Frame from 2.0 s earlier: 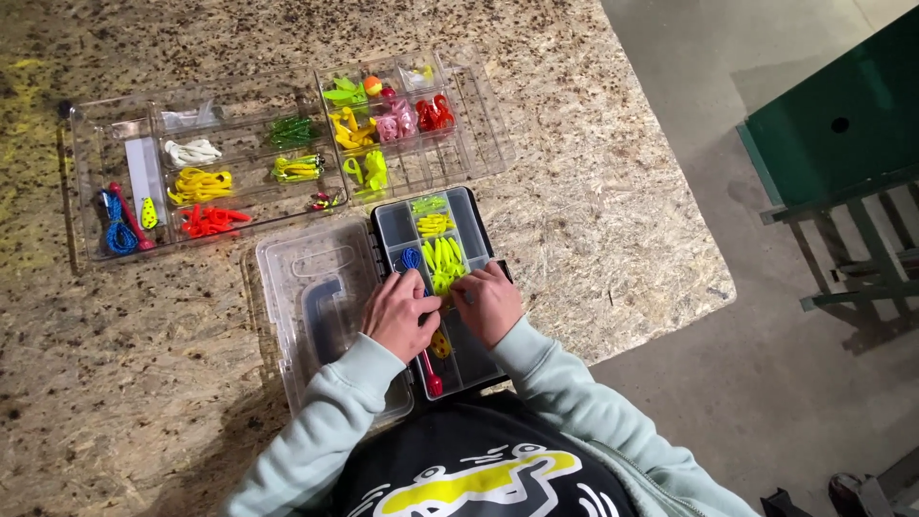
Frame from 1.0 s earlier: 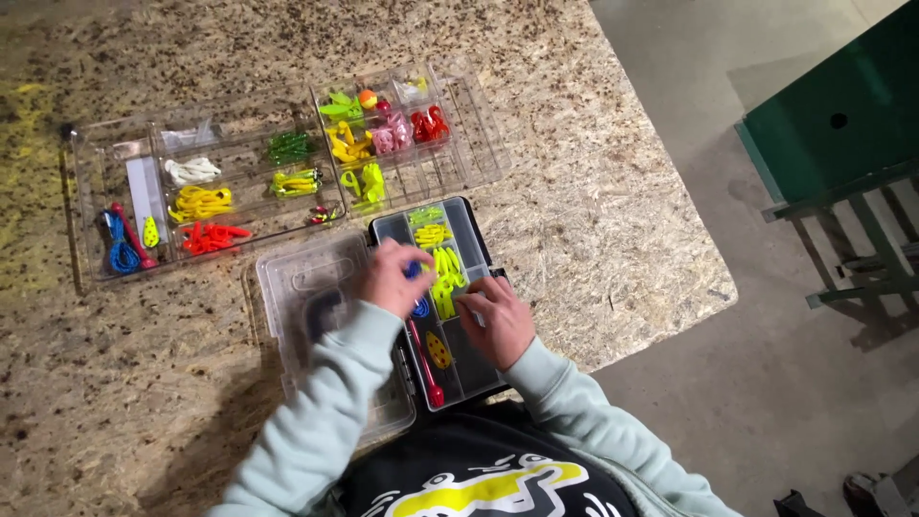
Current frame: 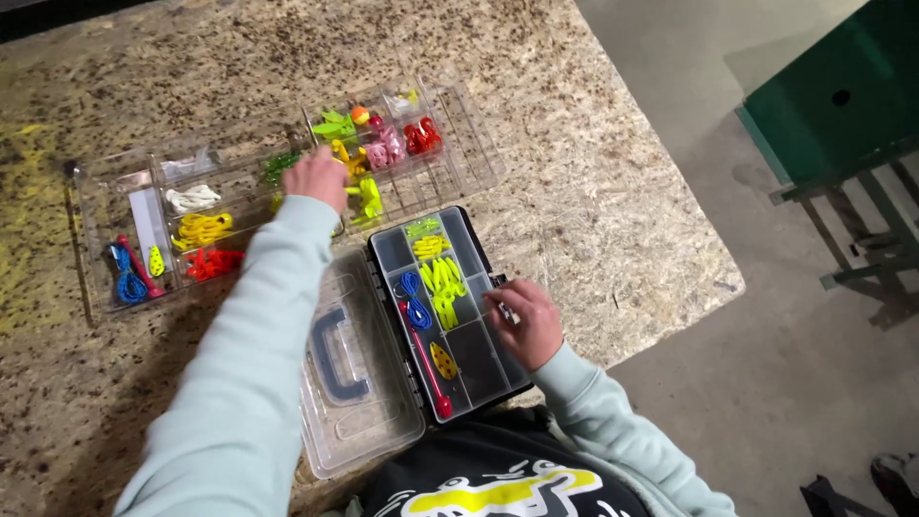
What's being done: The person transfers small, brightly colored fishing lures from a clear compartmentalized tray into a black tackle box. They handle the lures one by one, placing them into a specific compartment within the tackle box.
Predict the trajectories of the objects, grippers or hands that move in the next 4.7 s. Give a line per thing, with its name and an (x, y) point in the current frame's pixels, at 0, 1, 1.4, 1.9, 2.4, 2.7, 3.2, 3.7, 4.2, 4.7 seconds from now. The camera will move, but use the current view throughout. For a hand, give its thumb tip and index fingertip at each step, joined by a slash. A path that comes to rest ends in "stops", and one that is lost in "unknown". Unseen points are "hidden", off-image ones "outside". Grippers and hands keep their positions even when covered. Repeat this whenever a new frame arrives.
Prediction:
chartreuse soft grub lure: (352, 190) (457, 291) (457, 283) (455, 285) (451, 291) hidden hidden hidden hidden hidden
chartreuse soft grub lure: hidden hidden hidden hidden hidden hidden hidden (364, 196) (359, 190) (451, 264)
left hand: (338, 186)/(345, 190) (450, 289)/(454, 279) (458, 287)/(452, 281) (456, 296)/(450, 294) (455, 303)/(447, 295) (449, 303)/(444, 293) (346, 186)/(341, 185) (361, 203)/(363, 203) (356, 191)/(348, 189) (449, 246)/(448, 247)
right hand: (489, 304)/(486, 300) (468, 312)/(474, 308) (466, 311)/(476, 312) (464, 316)/(471, 314) (460, 322)/(465, 320) (454, 330)/(453, 322) (471, 319)/(468, 315) (485, 304)/(482, 303) (481, 301)/(480, 301) (458, 278)/(468, 262)

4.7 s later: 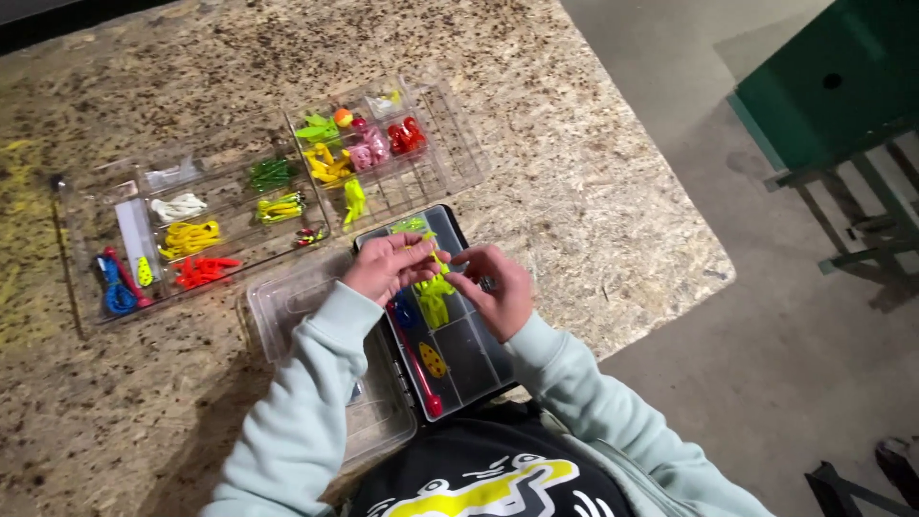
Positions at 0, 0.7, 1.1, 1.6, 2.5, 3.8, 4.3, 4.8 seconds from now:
chartreuse soft grub lure: (437, 260) (441, 287) (444, 290) hidden hidden hidden hidden hidden
bunch of chartreuse curly-tail lures: (353, 201) (353, 201) (353, 201) (353, 201) (355, 201) (406, 273) (369, 293) (380, 301)
chartreuse soft grub lure: hidden hidden hidden hidden hidden (427, 273) (450, 291) (449, 308)
left hand: (434, 242)/(435, 244) (445, 282)/(442, 280) (445, 282)/(443, 282) (389, 227)/(386, 230) (353, 212)/(335, 201) (418, 275)/(413, 275) (390, 293)/(383, 282) (397, 300)/(397, 301)
right hand: (443, 273)/(453, 258) (454, 315)/(457, 314) (453, 314)/(464, 318) (459, 311)/(463, 310) (468, 304)/(471, 304) (429, 273)/(427, 263) (455, 298)/(464, 288) (448, 315)/(456, 316)

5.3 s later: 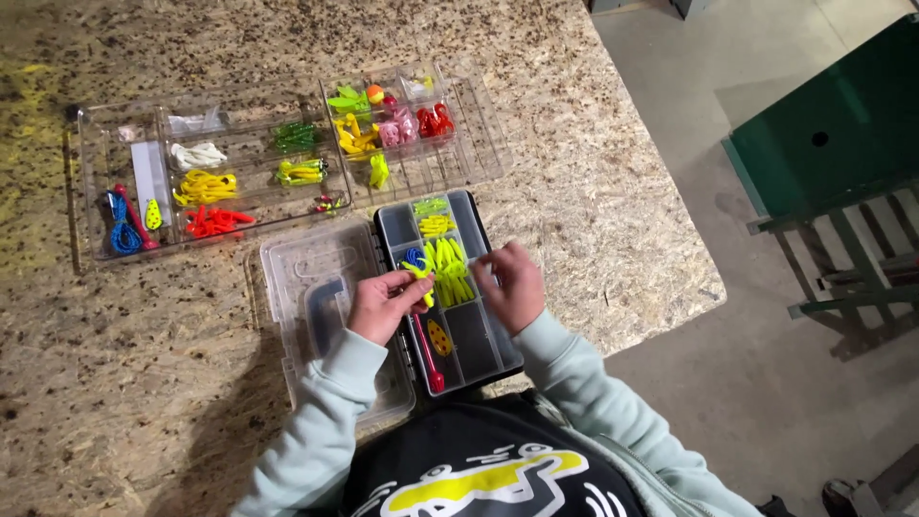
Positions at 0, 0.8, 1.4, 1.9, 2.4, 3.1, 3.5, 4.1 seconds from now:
bunch of chartreuse curly-tail lures: (419, 276) (427, 271) (423, 271) (431, 276) (452, 281) hidden hidden hidden
left hand: (433, 278)/(428, 281) (434, 268)/(430, 260) (421, 266)/(416, 259) (431, 271)/(424, 263) (458, 276)/(453, 275) (446, 278)/(441, 273) (369, 182)/(361, 179) (384, 184)/(364, 170)
right hand: (471, 266)/(479, 267) (458, 278)/(475, 258) (471, 265)/(477, 271) (463, 272)/(461, 269) (471, 270)/(469, 265) (464, 290)/(465, 289) (475, 285)/(473, 281) (480, 287)/(479, 284)

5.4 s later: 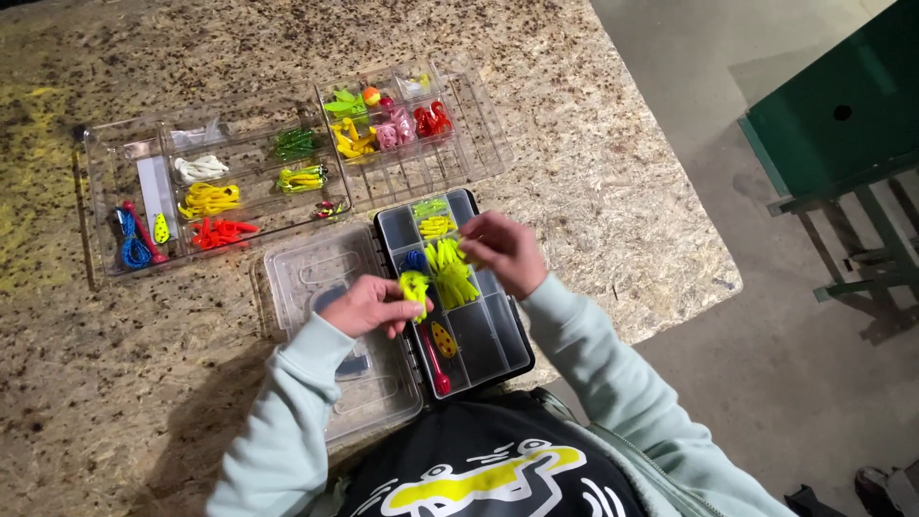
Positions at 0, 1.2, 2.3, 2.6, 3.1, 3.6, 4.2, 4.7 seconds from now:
bunch of chartreuse curly-tail lures: (415, 292) (364, 303) (396, 285) (398, 283) (377, 289) (373, 294) (370, 285) (385, 287)
chartreuse soft grub lure: hidden hidden hidden hidden (472, 249) (450, 247) hidden hidden
chartreuse soft grub lure: hidden hidden hidden hidden (409, 283) (411, 288) (413, 277) (430, 282)
left hand: (428, 310)/(420, 311) (391, 309)/(403, 303) (423, 294)/(424, 286) (428, 292)/(425, 286) (403, 296)/(403, 282) (399, 297)/(400, 289) (399, 284)/(404, 277) (423, 289)/(422, 283)
right hand: (461, 246)/(462, 231) (438, 258)/(423, 246) (445, 268)/(437, 263) (430, 300)/(434, 291) (477, 239)/(472, 230) (456, 243)/(448, 233) (462, 233)/(458, 228) (427, 292)/(430, 278)

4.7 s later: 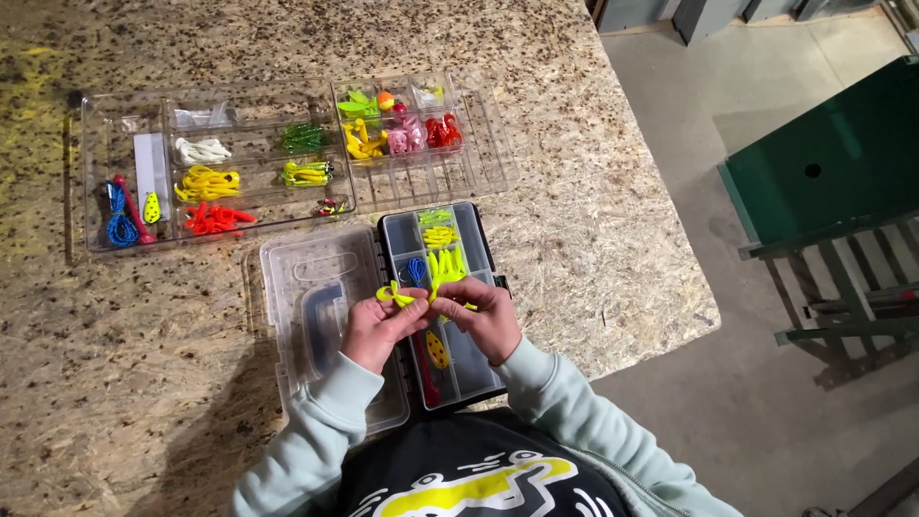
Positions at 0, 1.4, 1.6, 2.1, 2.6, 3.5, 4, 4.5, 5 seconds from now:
bunch of chartreuse curly-tail lures: (395, 294) (395, 303) (395, 302) (401, 306) (402, 303) (389, 285) (403, 291) (426, 273) (446, 257)
left hand: (427, 300)/(425, 294) (409, 313)/(412, 298) (412, 312)/(415, 296) (418, 315)/(422, 299) (418, 316)/(420, 296) (409, 299)/(395, 288) (412, 307)/(402, 289) (438, 333)/(443, 313) (446, 249)/(452, 243)
right hand: (431, 303)/(435, 289) (463, 261)/(461, 259) (466, 296)/(469, 296) (465, 299)/(470, 298) (475, 301)/(476, 307) (451, 290)/(458, 292) (445, 303)/(457, 308) (453, 324)/(435, 289) (457, 272)/(457, 264)

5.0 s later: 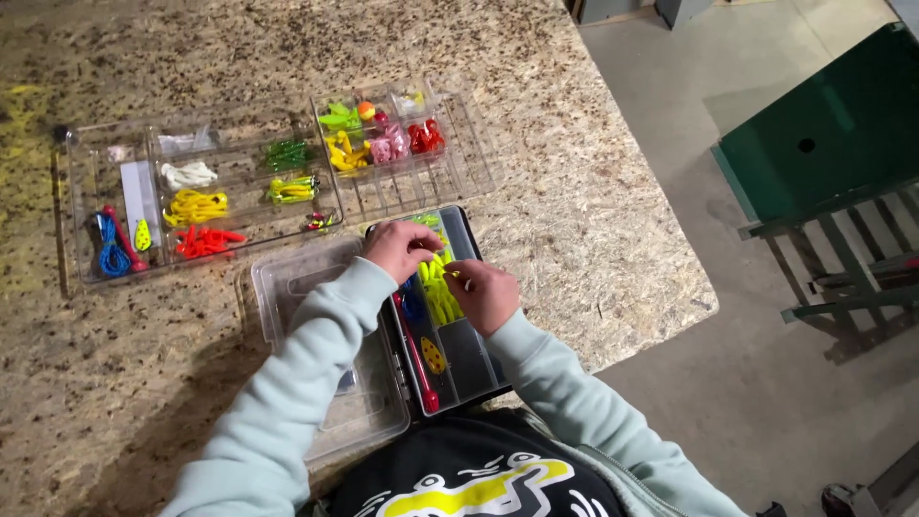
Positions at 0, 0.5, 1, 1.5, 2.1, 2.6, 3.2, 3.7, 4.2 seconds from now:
left hand: (435, 253)/(440, 247) (423, 252)/(432, 260) (421, 260)/(430, 260) (428, 270)/(428, 264) (431, 269)/(428, 262) (425, 266)/(424, 263) (376, 318)/(376, 314) (348, 364)/(348, 360) (348, 385)/(347, 378)
right hand: (446, 275)/(445, 267) (456, 277)/(453, 269) (459, 275)/(452, 267) (449, 276)/(448, 264) (453, 269)/(444, 262) (465, 256)/(454, 244) (467, 170)/(459, 164) (403, 127)/(422, 116) (405, 131)/(403, 128)

